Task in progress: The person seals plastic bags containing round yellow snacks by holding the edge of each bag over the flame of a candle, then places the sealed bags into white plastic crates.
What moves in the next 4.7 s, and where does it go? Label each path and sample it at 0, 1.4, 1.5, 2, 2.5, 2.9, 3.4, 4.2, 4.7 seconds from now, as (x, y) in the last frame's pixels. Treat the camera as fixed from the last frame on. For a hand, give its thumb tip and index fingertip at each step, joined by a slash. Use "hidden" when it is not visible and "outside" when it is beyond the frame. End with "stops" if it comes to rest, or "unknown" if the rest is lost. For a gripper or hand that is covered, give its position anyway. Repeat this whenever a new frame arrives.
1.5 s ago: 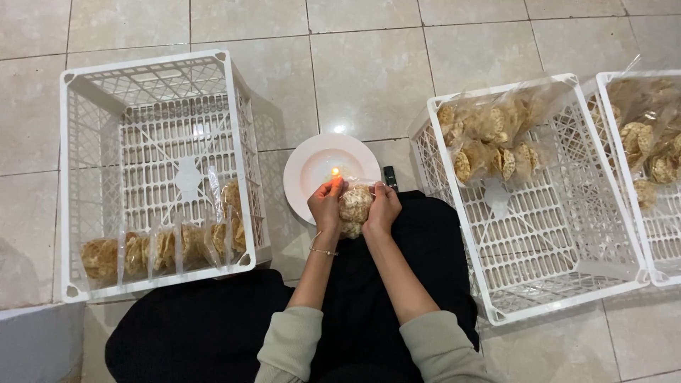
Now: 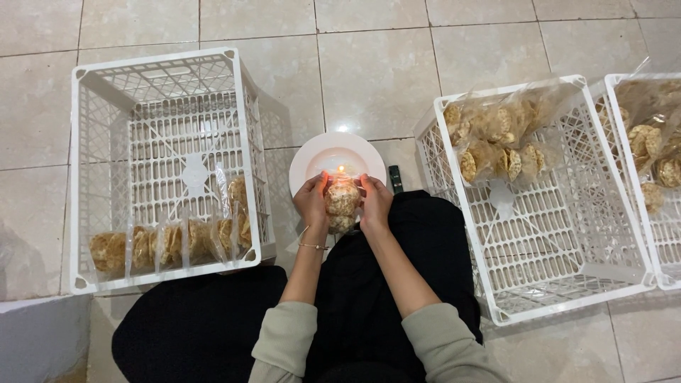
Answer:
clear plastic bag of round yellow snacks: (342, 204) (330, 207) (330, 207) (338, 215) (345, 219) (359, 222) (447, 260) (599, 348) (579, 340)
left hand: (324, 171)/(323, 174) (311, 177)/(312, 179) (312, 176)/(313, 179) (328, 184)/(329, 184) (337, 187)/(338, 188) (354, 193)/(354, 193) (462, 226)/(456, 223) (615, 322)/(605, 320) (607, 323)/(601, 318)
right hand: (363, 175)/(358, 178) (351, 178)/(348, 183) (351, 180)/(349, 182) (346, 192)/(351, 191) (352, 193)/(354, 192) (366, 194)/(364, 193) (467, 234)/(467, 231) (635, 336)/(640, 332) (621, 320)/(613, 315)

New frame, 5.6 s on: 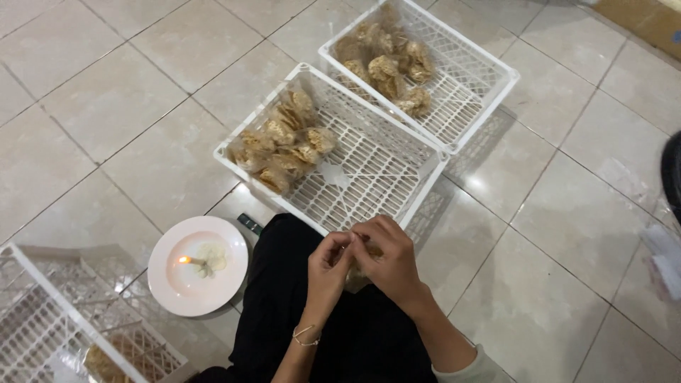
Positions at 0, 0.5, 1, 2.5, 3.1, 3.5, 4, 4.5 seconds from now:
clear plastic bag of round yellow snacks: (360, 266) (266, 268) (215, 288) (214, 283) (218, 281) (219, 282) (226, 280) (206, 292)
left hand: (357, 243)/(359, 243) (238, 243)/(247, 245) (170, 276)/(179, 276) (172, 273)/(180, 273) (177, 268)/(185, 269) (181, 267)/(189, 267) (189, 264)/(196, 264) (177, 275)/(183, 272)
right hand: (354, 234)/(351, 233) (287, 237)/(281, 228) (207, 250)/(212, 254) (212, 245)/(217, 250) (217, 242)/(221, 249) (218, 242)/(220, 248) (223, 244)/(244, 236) (208, 254)/(205, 251)

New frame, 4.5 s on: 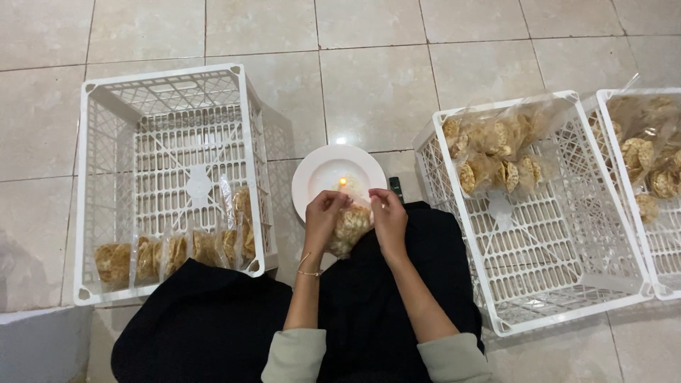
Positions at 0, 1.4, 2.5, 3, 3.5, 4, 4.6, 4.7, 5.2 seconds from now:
clear plastic bag of round yellow snacks: (350, 227) (335, 223) (161, 192) (220, 217) (224, 211) (218, 211) stops
left hand: (346, 195)/(348, 197) (330, 211)/(331, 209) (139, 208)/(125, 204) (207, 211)/(201, 217) (206, 214)/(201, 216) (210, 208)/(194, 195) (386, 225)/(383, 238) (414, 225)/(419, 223) (512, 264)/(525, 253)
right hand: (374, 198)/(370, 192) (352, 210)/(356, 185) (319, 228)/(309, 210) (316, 229)/(307, 213) (319, 228)/(308, 213) (316, 235)/(312, 226) (428, 232)/(426, 227) (473, 230)/(470, 223) (550, 208)/(562, 183)

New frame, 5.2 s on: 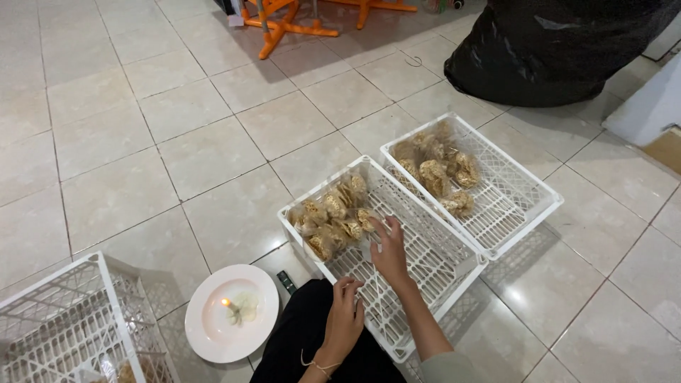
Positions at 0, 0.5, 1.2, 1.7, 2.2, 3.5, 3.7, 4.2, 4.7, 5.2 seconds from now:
clear plastic bag of round yellow snacks: (367, 219) (372, 223) (275, 309) (214, 377) (227, 371) (230, 366) stops
left hand: (361, 298)/(364, 284) (356, 299)/(363, 289) (255, 322)/(229, 292) (199, 364)/(190, 357) (194, 359)/(201, 358) (192, 359)/(198, 357) (189, 361)/(199, 357) (195, 362)/(200, 362) (187, 367)/(178, 359) (185, 372)/(185, 357)
right hand: (374, 241)/(368, 220) (379, 226)/(379, 225) (286, 297)/(284, 296) (196, 364)/(199, 326) (218, 340)/(221, 337) (228, 333)/(227, 335) (230, 330)/(228, 332) (225, 333)/(225, 335) (232, 330)/(228, 326) (230, 340)/(227, 329)

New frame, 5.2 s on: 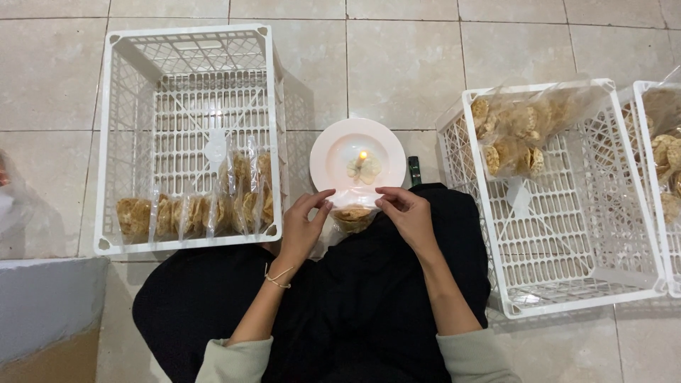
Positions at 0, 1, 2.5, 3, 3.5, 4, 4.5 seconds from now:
left hand: (330, 204)/(335, 191) (331, 201)/(333, 197) (339, 209)/(337, 204) (349, 210)/(351, 204) (348, 207)/(348, 205) (346, 203)/(348, 210) (345, 201)/(348, 213)
right hand: (375, 201)/(376, 188) (378, 199)/(375, 196) (372, 203)/(369, 199) (367, 205)/(365, 189) (368, 202)/(368, 198) stops

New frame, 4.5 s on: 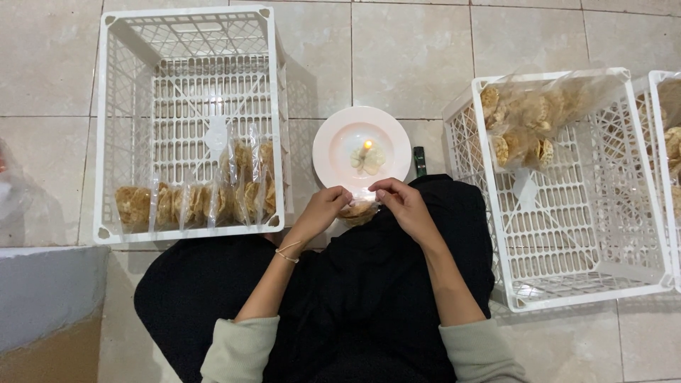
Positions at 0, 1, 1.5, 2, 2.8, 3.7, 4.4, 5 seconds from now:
left hand: (350, 192)/(352, 204) (356, 196)/(356, 204) (355, 197)/(358, 201) (357, 201)/(354, 200) (353, 197)/(352, 196) (356, 196)/(354, 195) (350, 190)/(348, 191) (348, 185)/(346, 184)
right hand: (378, 191)/(370, 187) (371, 204)/(366, 188) (372, 194)/(368, 194) (369, 190)/(363, 189) (365, 194)/(365, 188) (371, 187)/(368, 190) stops

